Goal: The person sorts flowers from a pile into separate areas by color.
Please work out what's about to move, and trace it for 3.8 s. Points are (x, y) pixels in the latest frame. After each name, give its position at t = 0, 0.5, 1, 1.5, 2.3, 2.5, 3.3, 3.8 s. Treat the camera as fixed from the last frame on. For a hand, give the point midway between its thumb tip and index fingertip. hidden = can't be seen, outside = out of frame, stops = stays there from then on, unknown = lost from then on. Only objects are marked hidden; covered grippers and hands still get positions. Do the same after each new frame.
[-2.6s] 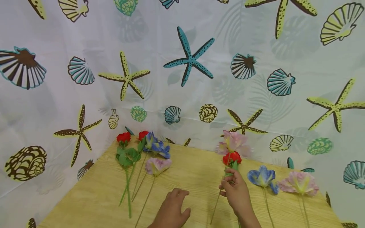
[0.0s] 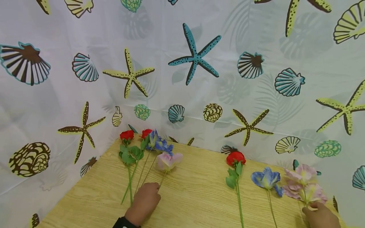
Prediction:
pink artificial flower: (168, 163) (174, 152) (187, 150) (200, 152) (207, 155) (205, 156) (213, 156) (216, 157)
left hand: (161, 189) (171, 180) (178, 184) (186, 186) (200, 193) (201, 194) (203, 198) (200, 194)

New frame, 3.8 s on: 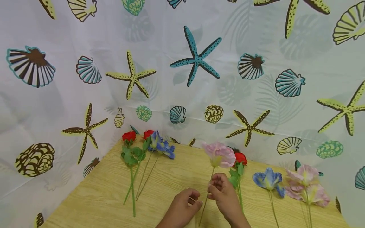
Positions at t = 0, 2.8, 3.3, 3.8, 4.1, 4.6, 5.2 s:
pink artificial flower: (217, 157) (309, 181) (312, 180) stops
blue artificial flower: (156, 142) (157, 140) (158, 135) (160, 133) (157, 130) (179, 134) (206, 144)
left hand: (202, 194) (151, 172) (152, 172) (157, 175) (159, 175) (178, 184) (198, 197)
right hand: (209, 178) (311, 199) (304, 186) (279, 177) (274, 175) (246, 167) (206, 174)

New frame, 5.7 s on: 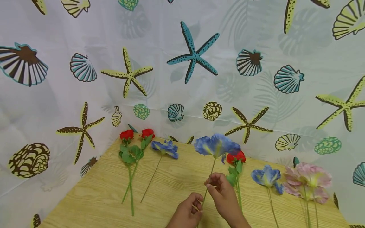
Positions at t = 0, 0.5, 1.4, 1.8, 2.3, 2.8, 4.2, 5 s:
blue artificial flower: (217, 148) (220, 150) (257, 152) (272, 156) (276, 168) stops
blue artificial flower: (165, 149) (165, 149) (165, 149) (165, 149) (165, 149) (165, 149) (173, 140) (182, 134)
left hand: (204, 203) (204, 206) (188, 195) (170, 185) (157, 181) (154, 179) (164, 180) (176, 178)
right hand: (207, 177) (209, 179) (250, 179) (270, 182) (275, 191) (275, 182) (257, 171) (210, 167)

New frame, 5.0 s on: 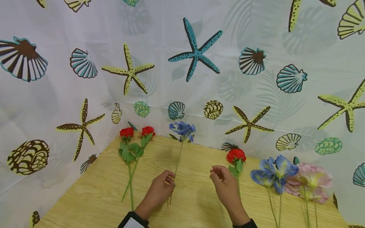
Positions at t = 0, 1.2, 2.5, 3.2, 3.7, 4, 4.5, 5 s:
blue artificial flower: (183, 132) (214, 141) (293, 161) (292, 167) stops
red rose with leafy stem: (144, 143) (144, 143) (144, 143) (142, 143) (148, 146) (159, 146) (173, 131) (191, 128)
left hand: (177, 177) (202, 194) (137, 176) (133, 179) (132, 175) (135, 171) (154, 173) (178, 182)
right hand: (211, 166) (206, 167) (287, 183) (282, 185) (285, 182) (279, 178) (252, 171) (209, 166)

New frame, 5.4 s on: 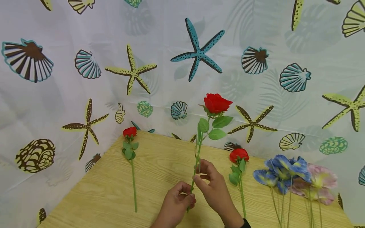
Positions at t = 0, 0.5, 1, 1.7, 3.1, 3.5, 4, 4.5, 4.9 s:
red rose with leafy stem: (204, 131) (215, 140) (219, 141) (239, 150) (254, 175) stops
red rose with leafy stem: (130, 152) (130, 152) (130, 152) (130, 152) (133, 151) (132, 151) (146, 147) (167, 143) (186, 146)
left hand: (194, 189) (202, 195) (206, 198) (185, 177) (137, 182) (137, 184) (144, 177) (164, 181) (181, 190)
right hand: (196, 164) (205, 169) (208, 171) (234, 174) (249, 194) (251, 194) (256, 183) (250, 174) (229, 169)

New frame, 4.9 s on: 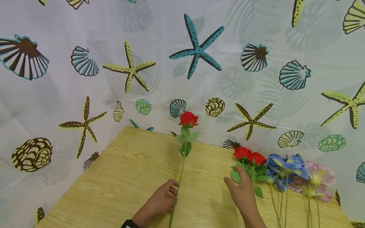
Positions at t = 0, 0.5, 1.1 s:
red rose with leafy stem: (185, 144) (206, 153) hidden
left hand: (180, 188) (196, 200) unknown
right hand: (228, 167) (204, 171) unknown

